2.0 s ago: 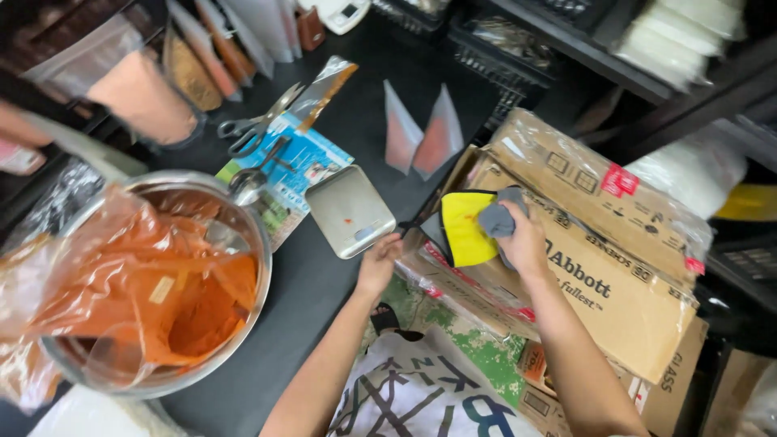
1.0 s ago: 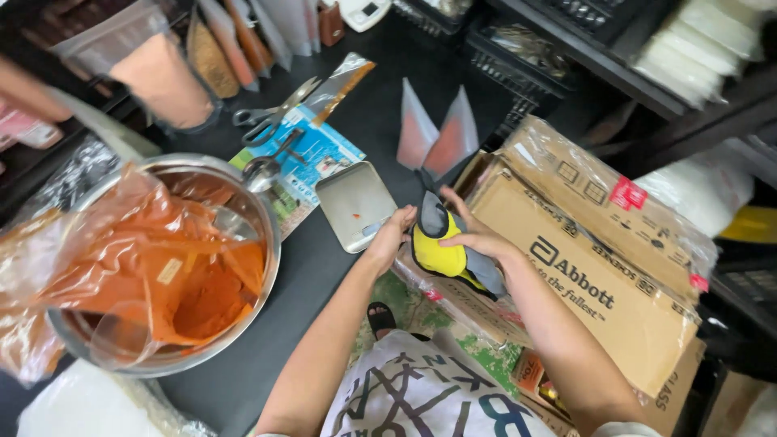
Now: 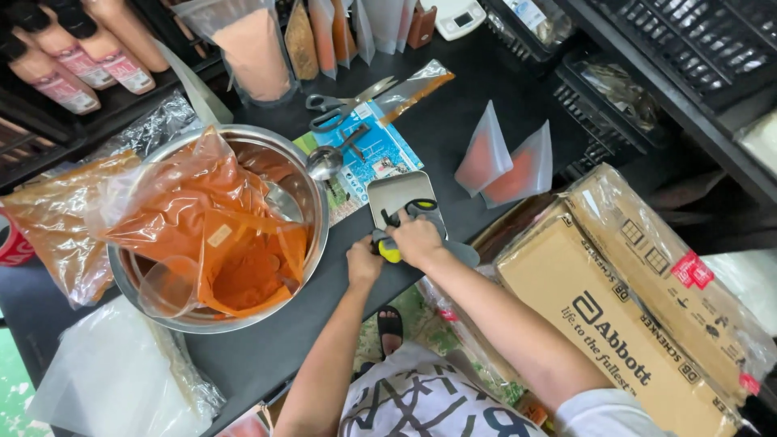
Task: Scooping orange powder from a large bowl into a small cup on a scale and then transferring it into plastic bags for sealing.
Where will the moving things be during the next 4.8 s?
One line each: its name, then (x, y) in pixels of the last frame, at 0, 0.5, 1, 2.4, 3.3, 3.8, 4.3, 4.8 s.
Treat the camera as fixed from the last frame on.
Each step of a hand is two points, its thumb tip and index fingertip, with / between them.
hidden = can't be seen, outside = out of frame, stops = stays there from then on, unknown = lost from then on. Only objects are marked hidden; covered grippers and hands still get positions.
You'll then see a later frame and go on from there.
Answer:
yellow and gray cloth: (407, 237) (469, 287) (489, 265) (472, 300) (596, 279) (559, 281) stops
silver digital scale: (406, 209) (406, 209) (414, 196) (385, 196) (404, 214) (401, 221) stops
frosted zip pouch: hidden hidden hidden hidden hidden hidden (48, 407) (83, 385)
left hand: (382, 257)/(377, 239) (376, 230)/(372, 221) (395, 204)/(394, 202) (369, 212)/(367, 209) (398, 235)/(379, 209) (453, 258)/(460, 226) (177, 285)/(185, 296) (173, 393)/(160, 382)
right hand: (403, 241)/(389, 231) (466, 298)/(453, 262) (472, 258)/(480, 227) (454, 301)/(436, 297) (570, 276)/(590, 250) (476, 261)/(497, 216) (260, 281)/(254, 280) (200, 368)/(222, 366)

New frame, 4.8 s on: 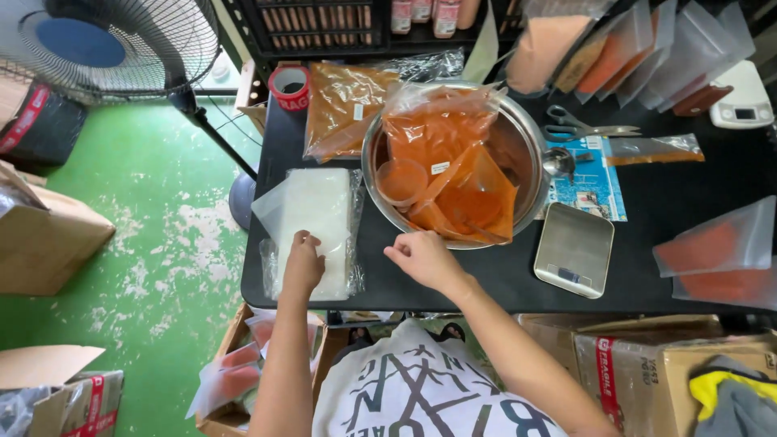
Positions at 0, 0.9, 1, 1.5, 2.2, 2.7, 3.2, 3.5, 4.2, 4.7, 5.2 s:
frosted zip pouch: (285, 212) (341, 224) (343, 221) (338, 218) (354, 208) (363, 206) (352, 212) (350, 211) (361, 211) (365, 217) (376, 247)
left hand: (320, 260)/(317, 246) (334, 236)/(337, 238) (336, 231)/(337, 225) (346, 203)/(341, 201) (308, 205)/(296, 196) (310, 201)/(307, 199) (302, 208)/(292, 201) (299, 206)/(289, 199) (301, 212)/(306, 205) (314, 208)/(316, 209) (385, 273)/(342, 206)
right hand: (387, 249)/(396, 260) (352, 244)/(347, 248) (358, 231)/(362, 238) (358, 222)/(355, 228) (371, 234)/(378, 214) (396, 233)/(387, 210) (393, 247)/(377, 219) (399, 249)/(379, 218) (383, 232)/(382, 210) (391, 238)/(381, 219) (386, 250)/(383, 233)

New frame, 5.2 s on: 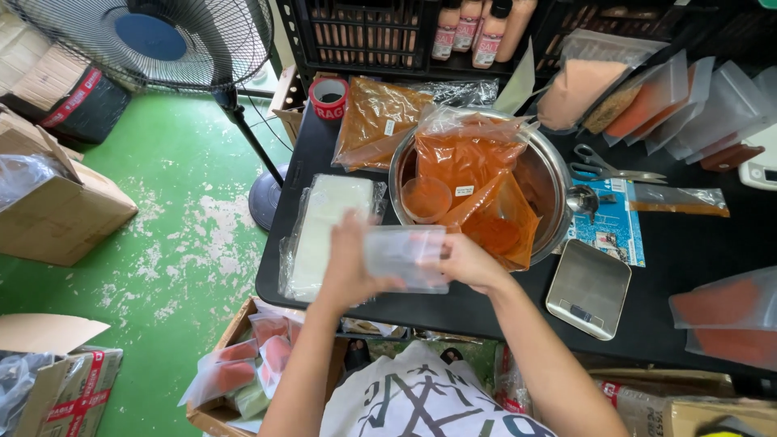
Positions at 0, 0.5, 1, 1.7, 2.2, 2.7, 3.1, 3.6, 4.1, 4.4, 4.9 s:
frosted zip pouch: (406, 259) (360, 256) (402, 249) (416, 265) (411, 268) (409, 269) (407, 273) (407, 269) (412, 268) (422, 274) (438, 274)
clear plastic funnel: (426, 199) (427, 198) (449, 189) (430, 224) (422, 225) (420, 225) (415, 228) (412, 223) (417, 222) (438, 234) (462, 240)
metal spoon: hidden hidden hidden hidden hidden (504, 219) (502, 233) (497, 237) (515, 239) (544, 243) (543, 229)
left hand: (408, 285)/(375, 215) (369, 244)/(350, 215) (433, 266)/(378, 203) (443, 269)/(394, 212) (437, 269)/(386, 214) (435, 269)/(385, 216) (434, 274)/(381, 221) (434, 274)/(382, 223) (439, 273)/(382, 222) (447, 283)/(395, 230) (463, 286)/(416, 231)
right hand: (412, 263)/(411, 246) (428, 225)/(426, 228) (466, 222)/(463, 223) (504, 276)/(520, 281) (507, 275)/(519, 279) (502, 217)/(503, 220) (504, 233)/(506, 235) (503, 233)/(499, 236) (565, 242)/(564, 250) (612, 252)/(614, 261) (620, 228)/(626, 242)

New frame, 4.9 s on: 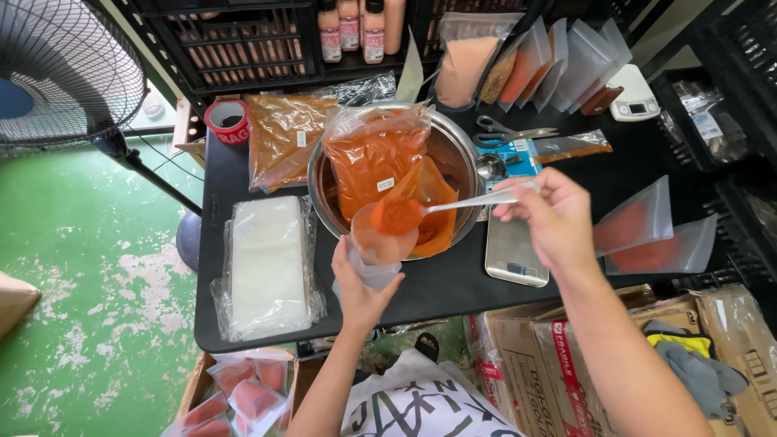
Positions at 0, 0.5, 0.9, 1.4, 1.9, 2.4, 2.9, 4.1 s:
frosted zip pouch: (374, 272) (368, 287) (366, 296) (366, 297) (359, 300) (352, 301) (360, 294) (362, 289)
clear plastic funnel: (384, 234) (377, 254) (371, 261) (371, 262) (357, 264) (350, 266) (359, 258) (363, 253)
metal spoon: (452, 204) (428, 251) (419, 269) (422, 272) (427, 208) (424, 227) (442, 224) (414, 253)
left hand: (401, 277)/(341, 236) (397, 286)/(335, 250) (395, 290)/(332, 254) (392, 291)/(331, 253) (385, 287)/(321, 253) (380, 287)/(318, 254) (386, 283)/(326, 249) (389, 279)/(325, 242)
right hand: (514, 187)/(521, 198) (465, 244)/(469, 266) (447, 276)/(450, 294) (459, 297)/(462, 310) (432, 219)/(434, 222) (430, 222)/(426, 223) (493, 217)/(495, 224) (447, 252)/(452, 272)

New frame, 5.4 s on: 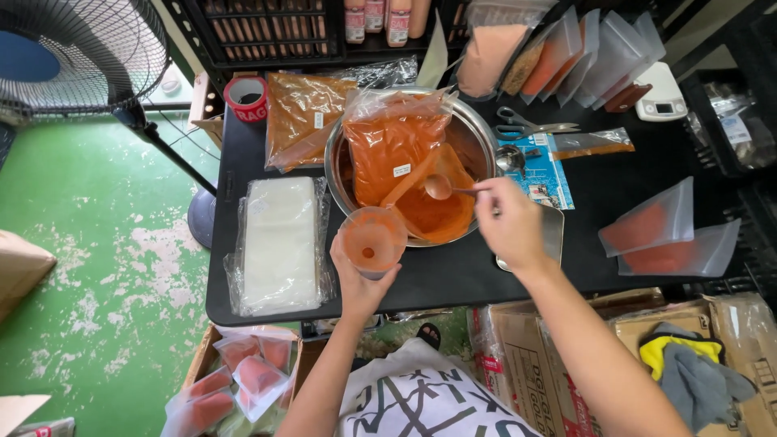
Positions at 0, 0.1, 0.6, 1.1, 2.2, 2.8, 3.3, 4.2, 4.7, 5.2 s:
frosted zip pouch: (370, 274) (371, 273) (367, 276) (369, 272) (380, 259) (372, 269) (375, 275) (373, 276) (357, 271) (379, 276)
clear plastic funnel: (373, 239) (373, 238) (366, 242) (369, 239) (381, 226) (373, 236) (376, 241) (376, 243) (354, 235) (367, 237)
metal spoon: (459, 189) (451, 195) (447, 218) (456, 212) (443, 207) (427, 234) (417, 262) (476, 192) (433, 207) (474, 207)
left hand: (398, 264)/(340, 226) (398, 264)/(341, 225) (394, 265)/(339, 227) (397, 263)/(341, 225) (404, 255)/(346, 215) (400, 261)/(340, 220) (398, 264)/(345, 229) (395, 264)/(340, 226) (380, 261)/(328, 223) (398, 269)/(358, 225)
right hand: (483, 191)/(474, 189) (457, 201)/(454, 199) (447, 213)/(445, 214) (495, 209)/(496, 217) (496, 192)/(506, 208) (452, 238)/(462, 261) (449, 291)/(474, 304) (508, 194)/(500, 193) (428, 208)/(427, 209) (528, 208)/(532, 218)

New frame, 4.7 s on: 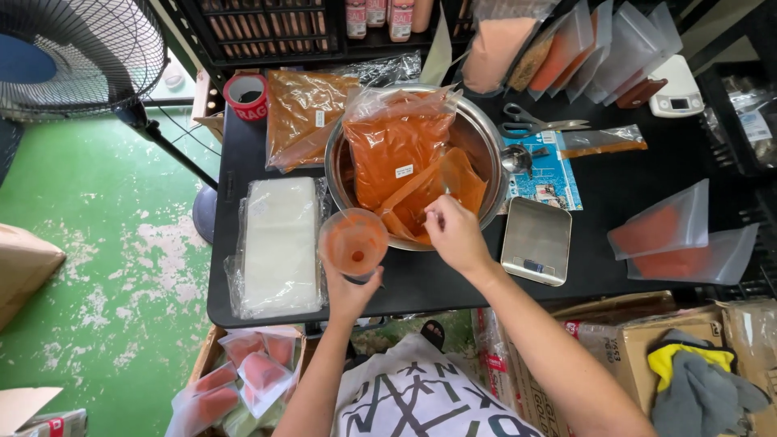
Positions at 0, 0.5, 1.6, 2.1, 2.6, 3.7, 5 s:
frosted zip pouch: (357, 278) (379, 284) (578, 218) (593, 211) (594, 212) (589, 216) (559, 213)
clear plastic funnel: (353, 242) (368, 244) (610, 193) (630, 181) (630, 180) (626, 179) (619, 188)
metal spoon: (435, 212) (477, 213) (683, 227) (695, 216) (692, 217) (727, 210) (431, 203)
open plastic bag of orange powder: (435, 194) (435, 194) (435, 194) (435, 194) (435, 194) (435, 194) (420, 199)
left hand: (380, 268)/(327, 229) (398, 278)/(357, 231) (594, 234)/(577, 167) (604, 221)/(597, 126) (601, 218)/(600, 122) (599, 220)/(594, 130) (375, 214)/(377, 212)
right hand: (430, 214)/(429, 214) (534, 215)/(537, 225) (749, 255)/(743, 272) (739, 233)/(725, 245) (714, 236)/(700, 243) outside (457, 194)/(450, 197)

